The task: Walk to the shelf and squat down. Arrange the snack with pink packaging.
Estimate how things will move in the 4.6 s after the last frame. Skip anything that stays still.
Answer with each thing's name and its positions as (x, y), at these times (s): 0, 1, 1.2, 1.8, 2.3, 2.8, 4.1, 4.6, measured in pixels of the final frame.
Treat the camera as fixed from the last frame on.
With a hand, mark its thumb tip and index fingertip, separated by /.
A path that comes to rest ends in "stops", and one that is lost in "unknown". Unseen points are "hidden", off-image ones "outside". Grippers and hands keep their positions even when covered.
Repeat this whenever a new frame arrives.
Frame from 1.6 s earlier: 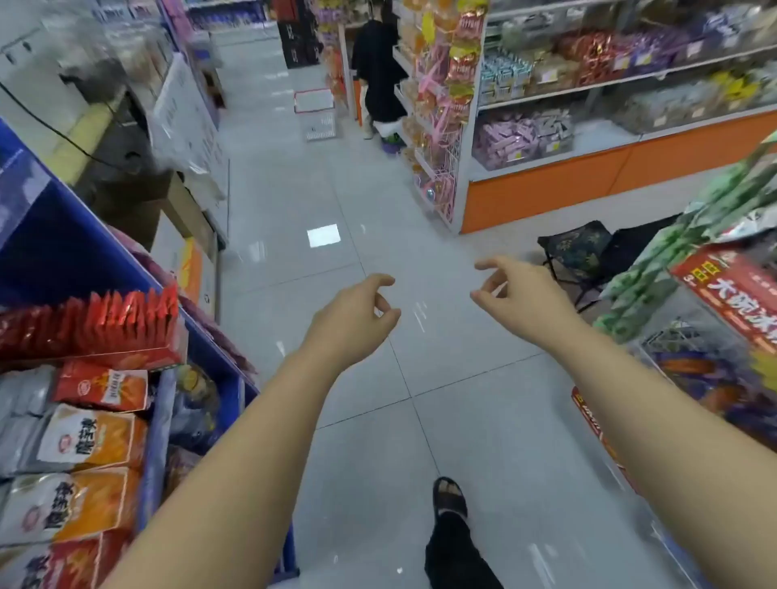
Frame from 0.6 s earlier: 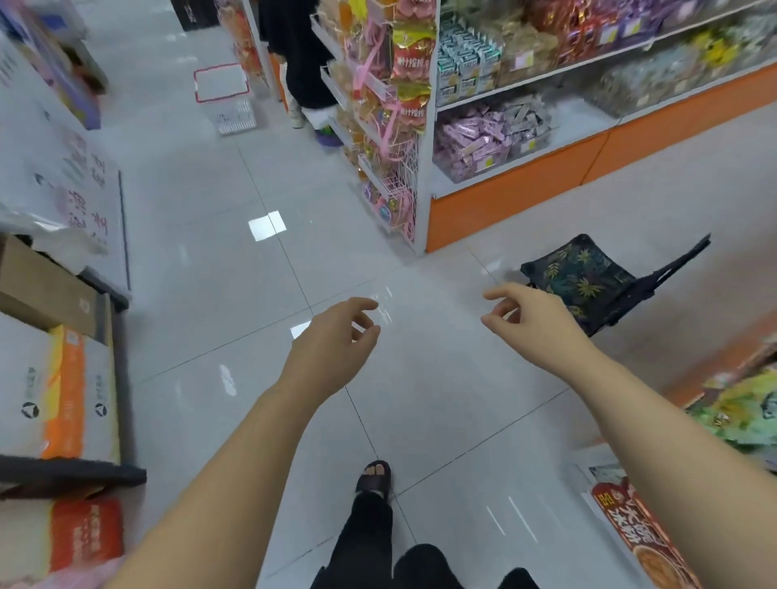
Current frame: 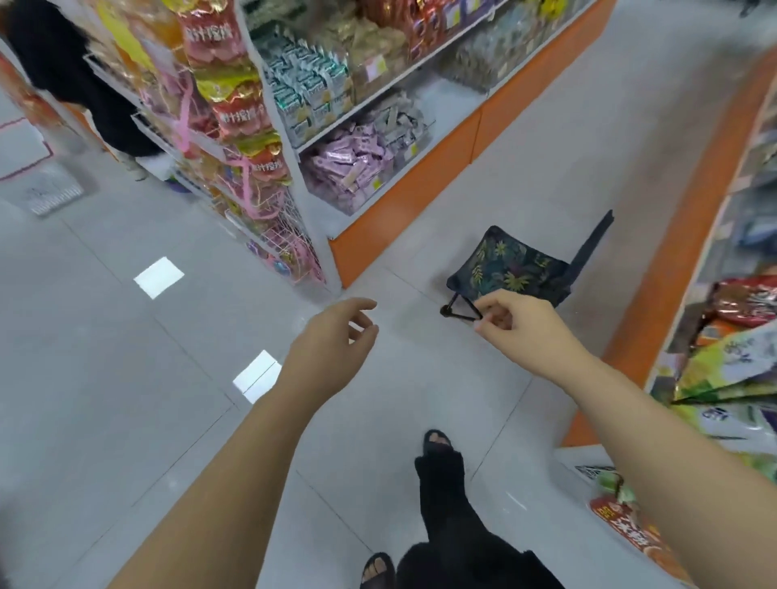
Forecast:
left hand: (373, 321)/(377, 300) (379, 92)/(381, 87) (378, 75)/(385, 70) (375, 43)/(373, 38) (379, 103)/(376, 99) (377, 163)/(370, 157) (382, 166)/(370, 156) (370, 181)/(361, 171)
right hand: (475, 321)/(473, 305) (432, 85)/(428, 80) (425, 69)/(423, 66) (402, 27)/(397, 29) (405, 88)/(400, 92) (385, 157)/(376, 144) stops

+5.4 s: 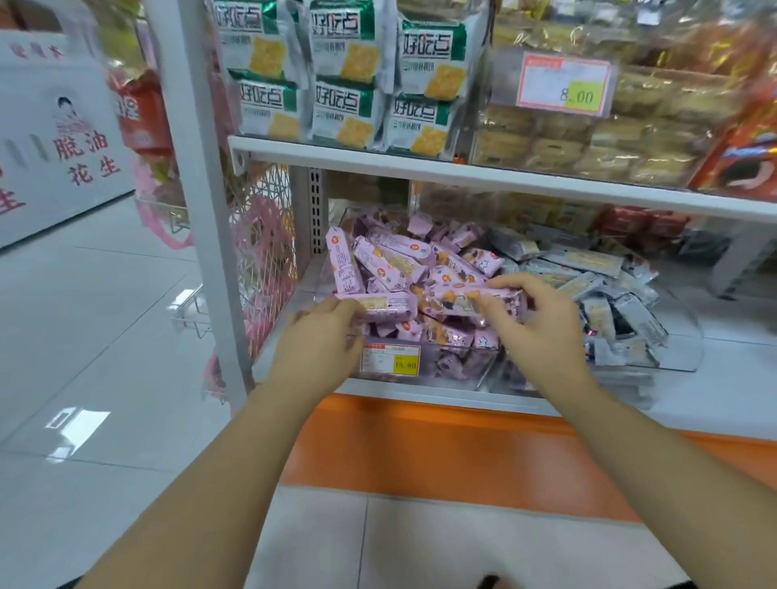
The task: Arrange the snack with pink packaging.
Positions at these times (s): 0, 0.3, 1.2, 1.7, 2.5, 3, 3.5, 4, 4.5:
pink snack packet: (379, 305) (386, 319) (401, 238) (400, 238) (374, 227) stops
pink snack packet: (474, 300) (471, 249) (467, 235) (458, 236) hidden hidden hidden hidden hidden
pink snack packet: (344, 261) (344, 261) (344, 261) (344, 261) (336, 283) (352, 265) (439, 258) (500, 240) (454, 239)
left hand: (361, 326)/(363, 305) (365, 332)/(363, 302) (383, 250)/(381, 224) (373, 245)/(382, 229) (325, 304)/(336, 275) (336, 298)/(336, 244) (404, 309)/(412, 241) (409, 299)/(414, 256) (397, 294)/(402, 250)
right hand: (480, 291)/(483, 286) (474, 246)/(481, 243) (465, 228)/(474, 211) (451, 238)/(448, 212) (323, 310)/(344, 260) (360, 276)/(359, 256) (454, 271)/(452, 252) (514, 259)/(520, 243) (465, 250)/(474, 240)

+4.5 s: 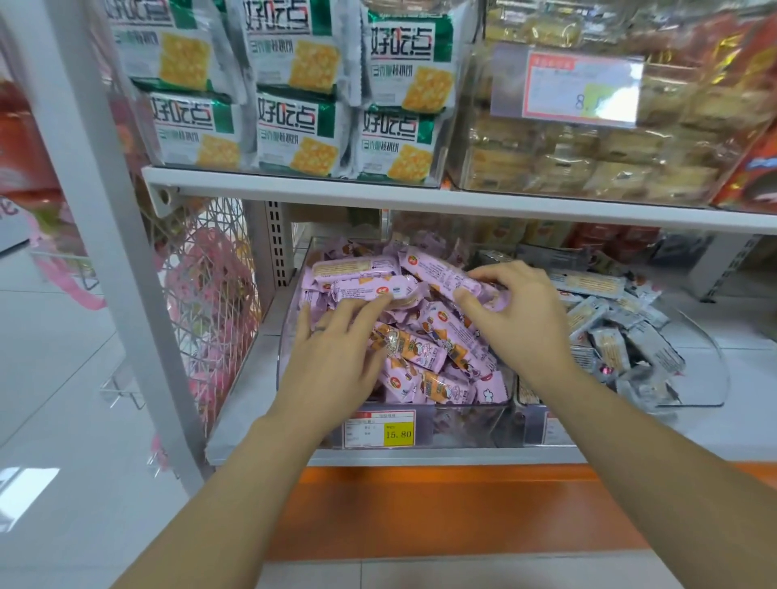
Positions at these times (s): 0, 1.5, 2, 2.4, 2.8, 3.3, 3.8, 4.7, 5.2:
pink snack packet: (354, 268) (354, 268) (354, 268) (354, 268) (354, 268) (313, 281) (304, 246) (300, 263) (298, 263)
pink snack packet: (447, 277) (420, 288) stops
pink snack packet: hidden hidden (338, 376) (338, 376) (338, 376) (338, 376) (338, 376) (338, 376) (328, 355)
left hand: (381, 344)/(384, 291) (329, 342)/(344, 307) (344, 375)/(360, 352) (316, 351)/(335, 324) (299, 358)/(317, 328) (291, 351)/(308, 319) (288, 343)/(301, 313) (280, 340)/(290, 309) (286, 341)/(298, 310)
right hand: (459, 287)/(468, 274) (397, 323)/(394, 300) (459, 273)/(468, 249) (412, 329)/(401, 306) (363, 365)/(361, 327) (346, 299)/(350, 263) (307, 273)/(308, 252) (315, 293)/(303, 255) (356, 355)/(343, 329)

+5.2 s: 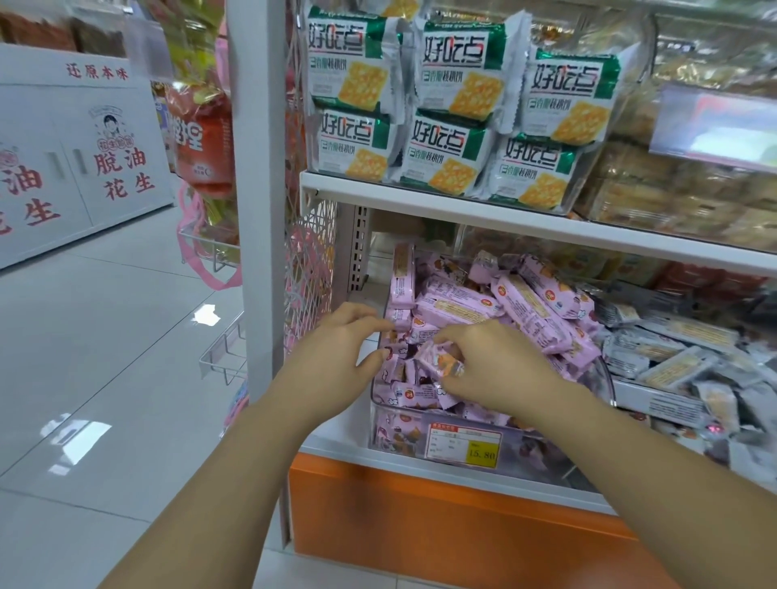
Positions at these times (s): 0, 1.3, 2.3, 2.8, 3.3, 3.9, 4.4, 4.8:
pink snack packet: (442, 363) (431, 256) (420, 259) (421, 265) stops
pink snack packet: hidden hidden hidden (399, 395) (399, 395) (415, 397) (477, 384) (514, 390)
left hand: (384, 343)/(395, 315) (372, 314)/(383, 283) (376, 322)/(381, 291) (371, 333)/(378, 303) (385, 353)/(406, 329) (386, 355)/(402, 332) (430, 365)/(447, 356) (449, 455)/(446, 412)
right hand: (445, 367)/(432, 340) (430, 273)/(440, 261) (412, 302)/(422, 263) (412, 350)/(409, 321) (407, 465)/(399, 402) (407, 412)/(403, 379) (458, 396)/(447, 369) (488, 396)/(476, 342)

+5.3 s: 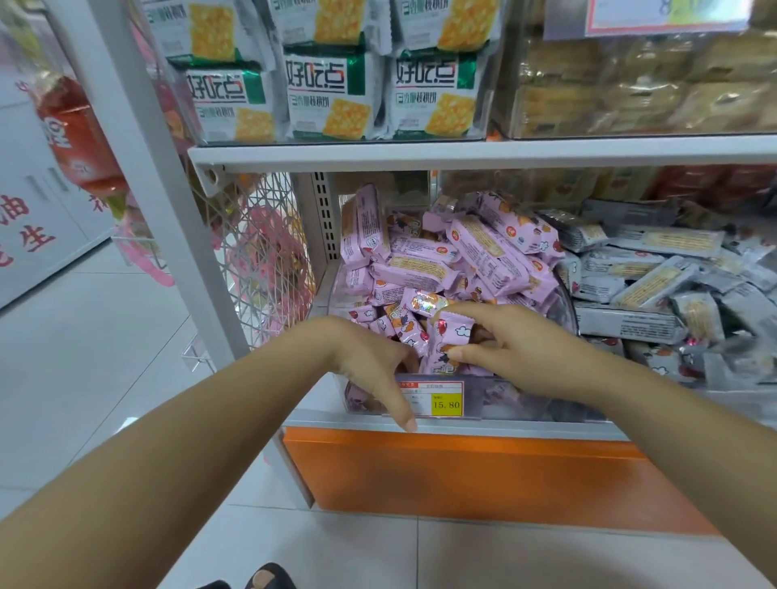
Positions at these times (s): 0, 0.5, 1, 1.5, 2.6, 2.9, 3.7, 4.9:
pink snack packet: (448, 339) (458, 329) (473, 317) (428, 331) (368, 361) (363, 363) stops
pink snack packet: hidden hidden hidden (383, 350) (351, 361) hidden hidden hidden
pink snack packet: hidden hidden hidden hidden hidden hidden (400, 336) (426, 331)
left hand: (418, 426)/(413, 371) (420, 423)/(411, 366) (420, 413)/(420, 350) (392, 356)/(398, 325) (352, 349)/(351, 341) (379, 356)/(385, 328) (372, 354)/(379, 328) (370, 354)/(373, 330)
right hand: (439, 346)/(424, 298) (449, 339)/(432, 289) (464, 322)/(456, 269) (425, 335)/(425, 288) (377, 354)/(381, 342) (381, 353)/(377, 354) (387, 290)/(374, 250) (428, 307)/(416, 302)

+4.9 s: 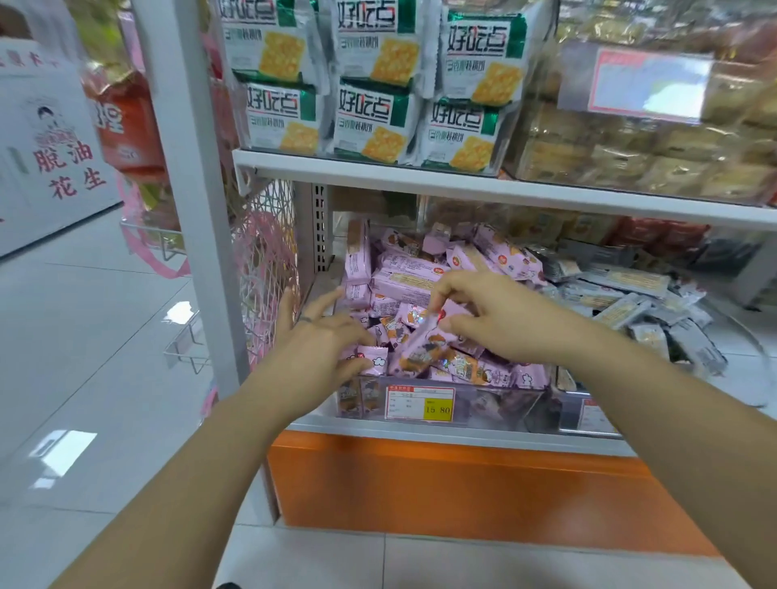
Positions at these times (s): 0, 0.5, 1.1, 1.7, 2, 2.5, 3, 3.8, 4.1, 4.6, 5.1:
pink snack packet: (471, 260) (471, 260) (471, 260) (471, 260) (471, 260) (510, 287) (461, 319) (432, 322) (437, 340) (424, 360) (419, 362)
pink snack packet: (427, 340) (400, 361) (400, 362) (396, 361) (399, 361) (399, 361) (401, 360) (417, 364) (417, 364) hidden hidden
left hand: (373, 358)/(375, 337) (372, 356)/(380, 333) (403, 348)/(403, 330) (401, 352)/(398, 334) (401, 352)/(399, 334) (399, 351)/(405, 328) (398, 354)/(408, 328) (444, 318)/(431, 266) (445, 339)/(460, 296) (438, 373)/(441, 339) (433, 370)/(437, 342)
right hand: (436, 317)/(426, 311) (389, 354)/(386, 340) (467, 330)/(452, 310) (472, 340)/(459, 309) (483, 325)/(492, 279) (538, 282)/(542, 273) (491, 300)/(486, 291) (505, 345)/(496, 323) (514, 358)/(502, 345) (516, 367)/(501, 357) (512, 374)/(497, 360)

